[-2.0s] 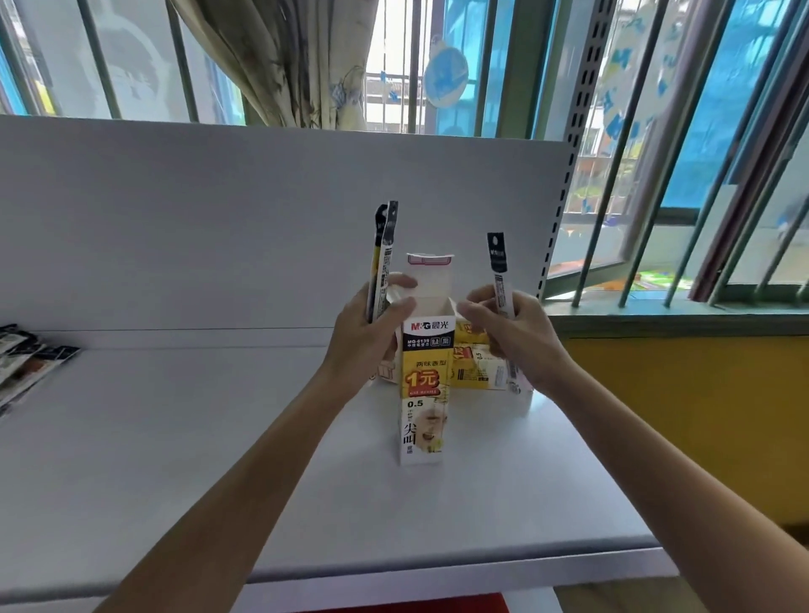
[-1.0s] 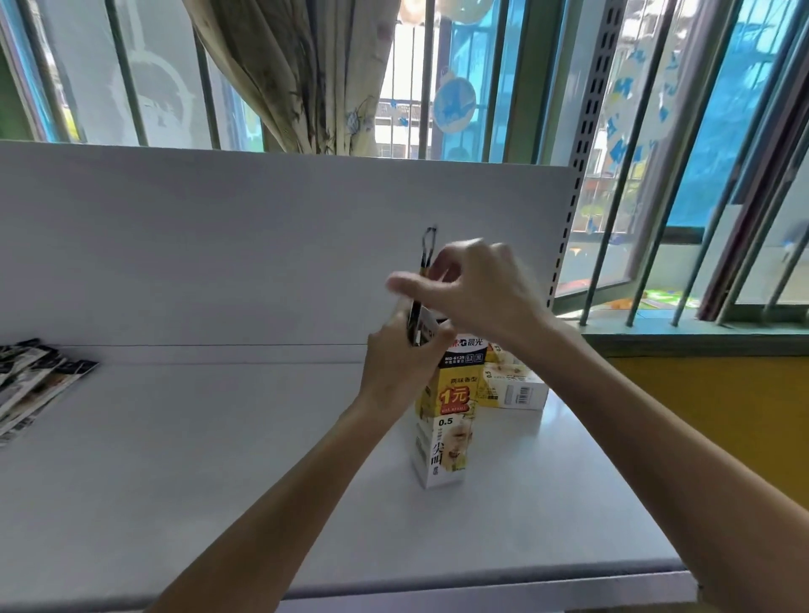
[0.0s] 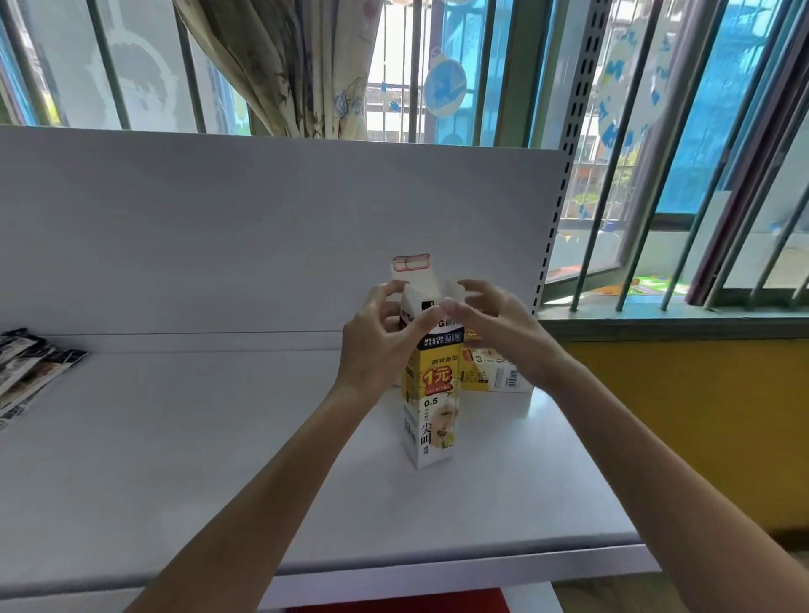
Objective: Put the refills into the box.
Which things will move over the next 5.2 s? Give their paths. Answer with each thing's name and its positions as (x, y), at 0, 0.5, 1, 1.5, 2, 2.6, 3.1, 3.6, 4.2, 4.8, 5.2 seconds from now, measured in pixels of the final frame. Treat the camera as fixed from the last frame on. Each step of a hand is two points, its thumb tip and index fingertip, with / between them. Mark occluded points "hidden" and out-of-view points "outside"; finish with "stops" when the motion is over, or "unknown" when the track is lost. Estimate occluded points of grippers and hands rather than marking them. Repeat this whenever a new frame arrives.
yellow and white refill box: (432, 383) (475, 382) (468, 410) (368, 413) (368, 413) (368, 413) (368, 413) (368, 413) (368, 413) (368, 413) (447, 413)
bunch of packaged pen refills: hidden hidden hidden hidden hidden outside outside (14, 316) (145, 322) (395, 353) (438, 367)
left hand: (441, 304)/(409, 273) (413, 372)/(404, 387) (375, 408)/(374, 412) outside outside outside outside outside (130, 332)/(139, 351) (360, 387)/(367, 413) (391, 396)/(401, 396)
right hand: (441, 306)/(446, 286) (473, 405)/(461, 365) (460, 428)/(440, 376) (11, 370)/(39, 319) outside outside outside outside/(5, 324) (120, 312)/(128, 333) (372, 349)/(368, 362) (420, 393)/(443, 388)

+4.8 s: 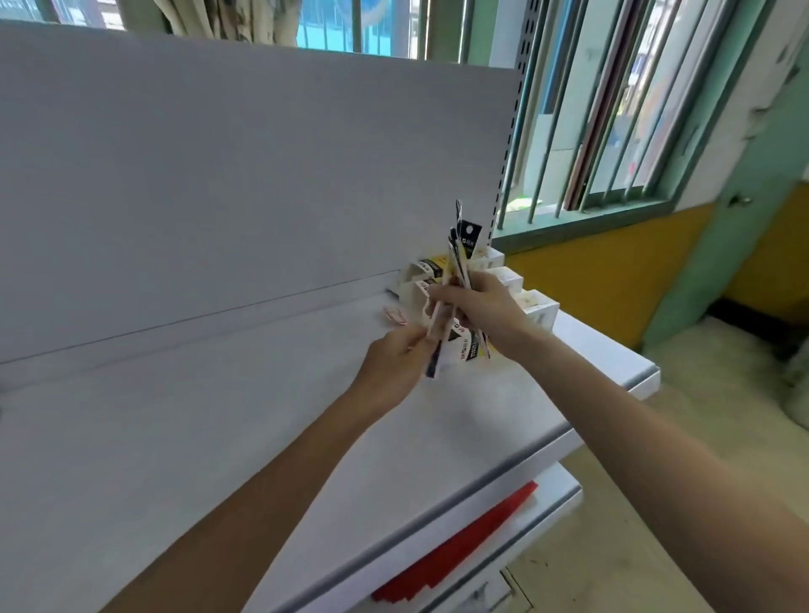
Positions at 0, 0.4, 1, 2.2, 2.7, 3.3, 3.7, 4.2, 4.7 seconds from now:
yellow and white refill box: (512, 321) (493, 331) (522, 319) (517, 291) (534, 295) (534, 290) (536, 291) (532, 293) (546, 291)
bunch of packaged pen refills: (463, 286) (471, 294) (473, 293) (583, 134) (534, 141) (508, 189) (494, 225) (481, 222) hidden
left hand: (433, 327)/(440, 350) (436, 332)/(439, 330) (432, 328)/(412, 334) (513, 319)/(491, 275) (523, 220)/(490, 228) (464, 224)/(497, 237) (462, 223)/(491, 237) (450, 231)/(456, 209) (476, 230)/(442, 182)
right hand: (431, 289)/(437, 301) (461, 322)/(478, 312) (471, 331)/(474, 309) (543, 121)/(544, 125) (502, 135)/(509, 165) (495, 218)/(473, 197) (482, 207)/(472, 216) (495, 231)/(492, 199) (480, 260)/(478, 234)

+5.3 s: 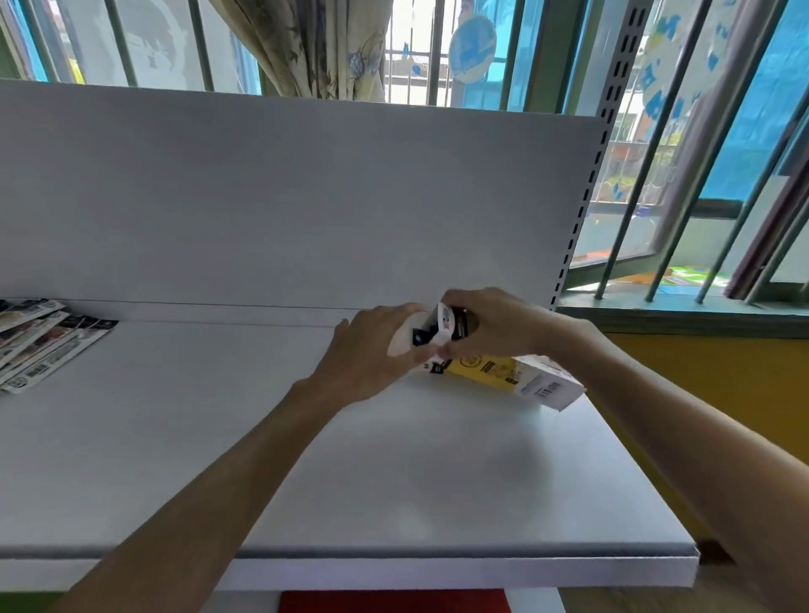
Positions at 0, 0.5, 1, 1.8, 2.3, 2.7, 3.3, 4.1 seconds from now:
yellow and white refill box: (499, 364) (489, 391) hidden hidden hidden hidden (515, 385) (515, 385)
bunch of packaged pen refills: hidden hidden hidden hidden outside outside outside (467, 369)
left hand: (440, 342)/(422, 308) (393, 394)/(376, 359) outside outside outside outside outside (377, 444)/(391, 425)
right hand: (434, 350)/(448, 327) (395, 377)/(395, 322) outside (1, 335)/outside outside outside outside (440, 356)/(443, 366)

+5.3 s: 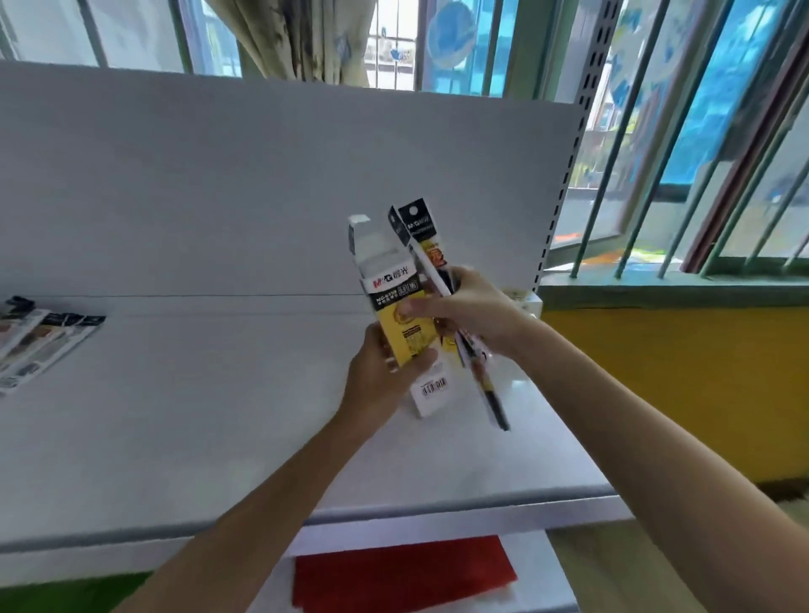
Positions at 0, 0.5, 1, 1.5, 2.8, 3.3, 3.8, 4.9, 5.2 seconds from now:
yellow and white refill box: (407, 326) (420, 355) (422, 353) (415, 349) (482, 356) (370, 368) stops
bunch of packaged pen refills: (453, 310) (558, 96) (468, 183) (420, 224) hidden hidden hidden hidden hidden
left hand: (438, 352)/(410, 322) (433, 382)/(436, 341) (458, 350)/(444, 307) (424, 336)/(417, 305) (413, 397)/(387, 368) outside outside outside outside
right hand: (400, 316)/(403, 296) (557, 15)/(533, 42) (437, 173)/(429, 201) (390, 267)/(392, 253) (463, 366)/(454, 314) outside outside outside outside

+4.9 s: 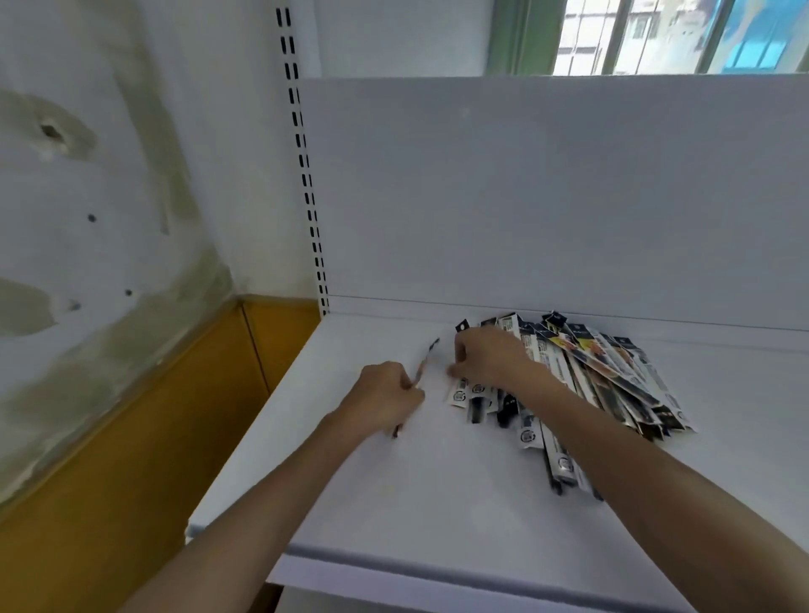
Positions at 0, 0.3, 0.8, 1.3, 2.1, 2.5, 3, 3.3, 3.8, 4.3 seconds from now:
bunch of packaged pen refills: (415, 386) (424, 350) (411, 321) (509, 321) outside outside outside outside outside outside
left hand: (415, 386)/(408, 393) (415, 354)/(430, 359) (415, 329)/(416, 341) (499, 355)/(498, 348) outside outside outside outside outside outside
right hand: (452, 364)/(462, 359) (430, 342)/(439, 330) (479, 357)/(485, 358) (497, 311)/(490, 345) outside outside outside outside outside outside

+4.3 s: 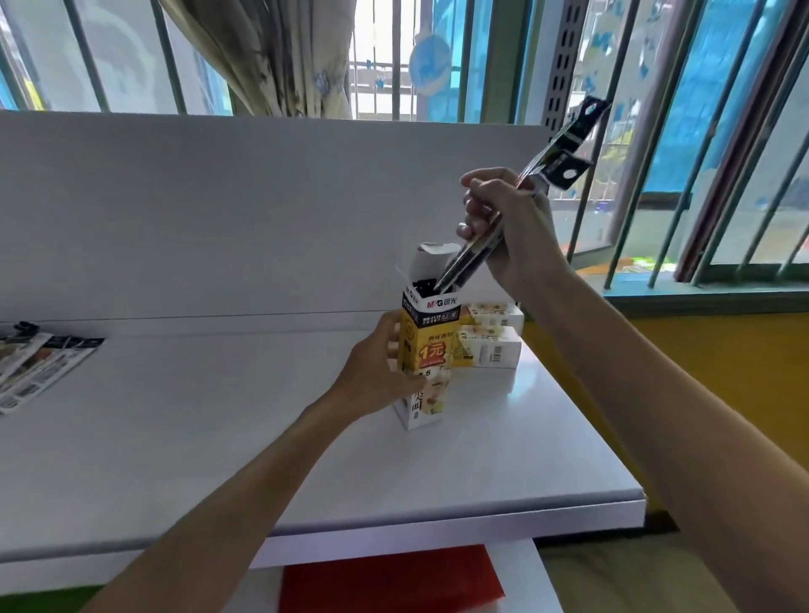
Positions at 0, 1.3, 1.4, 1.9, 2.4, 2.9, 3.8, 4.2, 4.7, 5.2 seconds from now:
yellow and white refill box: (426, 354) (425, 356) (425, 356) (427, 355) (426, 353) (428, 354) (440, 387) (399, 397) hidden hidden
bunch of packaged pen refills: (512, 205) (442, 226) (445, 228) (445, 236) (434, 270) hidden hidden hidden hidden hidden
left hand: (430, 380)/(416, 317) (431, 380)/(413, 326) (430, 378)/(412, 331) (428, 375)/(417, 329) (428, 372)/(415, 328) (430, 372)/(416, 331) (364, 421)/(361, 398) outside outside outside
right hand: (465, 192)/(461, 190) (411, 206)/(410, 229) (413, 216)/(413, 239) (408, 240)/(413, 258) (410, 277)/(409, 273) (425, 251)/(432, 282) (401, 382)/(391, 334) (82, 386)/(79, 322) outside outside

